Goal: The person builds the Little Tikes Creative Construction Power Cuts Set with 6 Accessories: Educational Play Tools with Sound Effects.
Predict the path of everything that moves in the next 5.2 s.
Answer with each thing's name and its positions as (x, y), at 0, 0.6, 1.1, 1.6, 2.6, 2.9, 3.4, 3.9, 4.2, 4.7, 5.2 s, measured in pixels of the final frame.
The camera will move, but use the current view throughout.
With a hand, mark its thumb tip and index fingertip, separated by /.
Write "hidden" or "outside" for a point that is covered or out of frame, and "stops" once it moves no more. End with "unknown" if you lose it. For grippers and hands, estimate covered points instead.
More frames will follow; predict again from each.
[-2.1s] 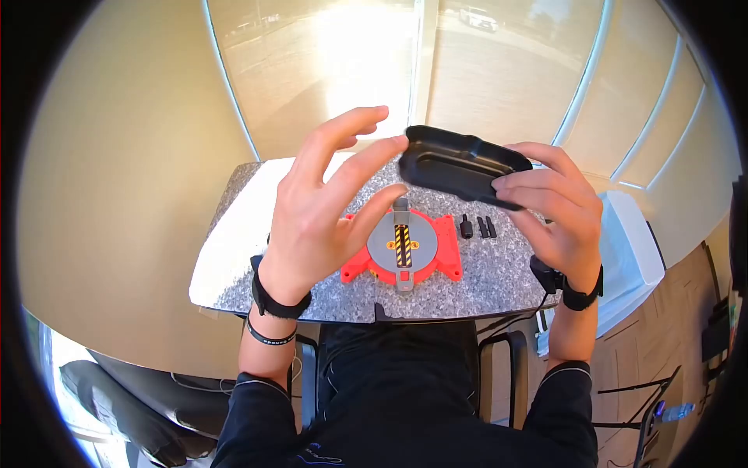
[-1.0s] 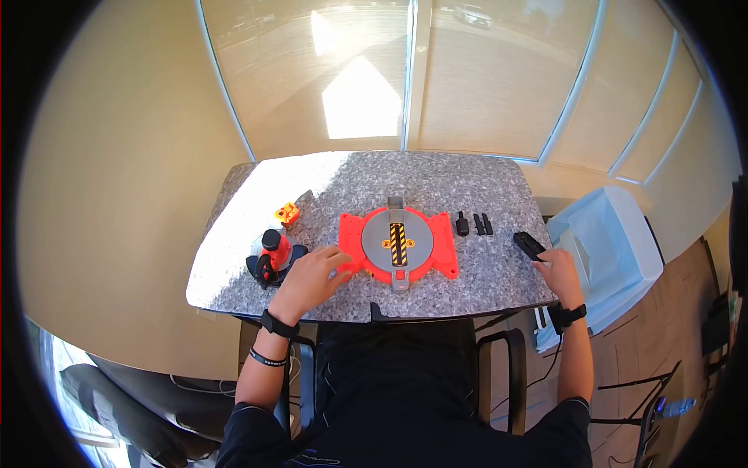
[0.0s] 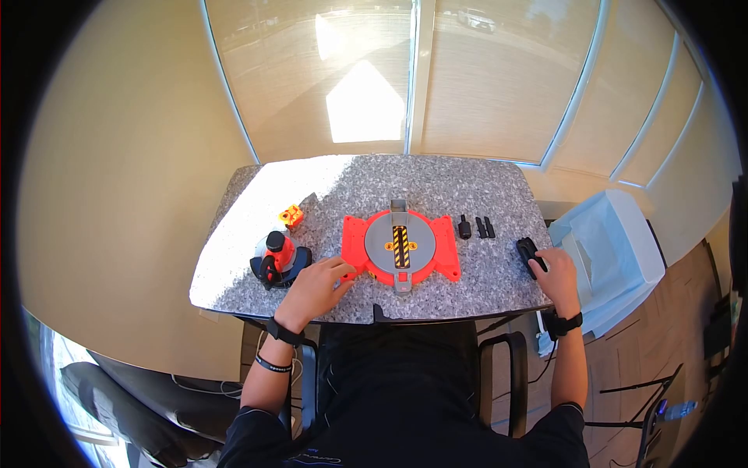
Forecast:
black toy screwdriver: (464, 228) (464, 228) (464, 228) (464, 228) (464, 228) (464, 228) (466, 228) (461, 228) (448, 242) (440, 270) (436, 280)
left hand: (351, 281)/(351, 272) (354, 279)/(352, 267) (356, 278)/(355, 266) (361, 279)/(358, 266) (374, 274)/(372, 259) (377, 272)/(376, 250) (379, 278)/(384, 243) (384, 281)/(386, 243) (386, 280)/(387, 242) (393, 273)/(381, 239) (397, 264)/(379, 240)
right hand: (533, 260)/(540, 252) (505, 245)/(508, 233) (480, 239)/(479, 227) (454, 252)/(452, 239) (473, 232)/(471, 224) (467, 232)/(465, 220) (462, 234)/(465, 223) (459, 236)/(457, 222) (449, 251)/(444, 234) (437, 277)/(432, 261) (436, 284)/(437, 268)

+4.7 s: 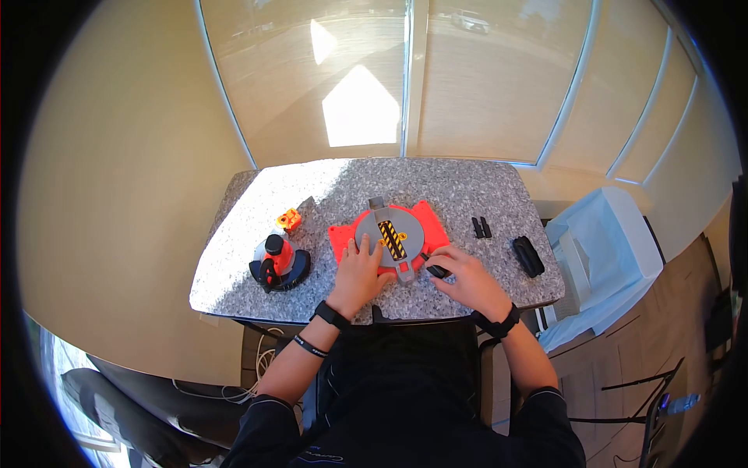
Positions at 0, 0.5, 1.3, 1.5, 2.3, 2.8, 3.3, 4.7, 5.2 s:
black toy screwdriver: (437, 269) (434, 280) (429, 283) stops
left hand: (392, 275)/(379, 241) (395, 266)/(377, 243) (373, 276)/(371, 248) stops
right hand: (435, 277)/(429, 261) (434, 285)/(434, 268) (427, 290)/(427, 274) stops

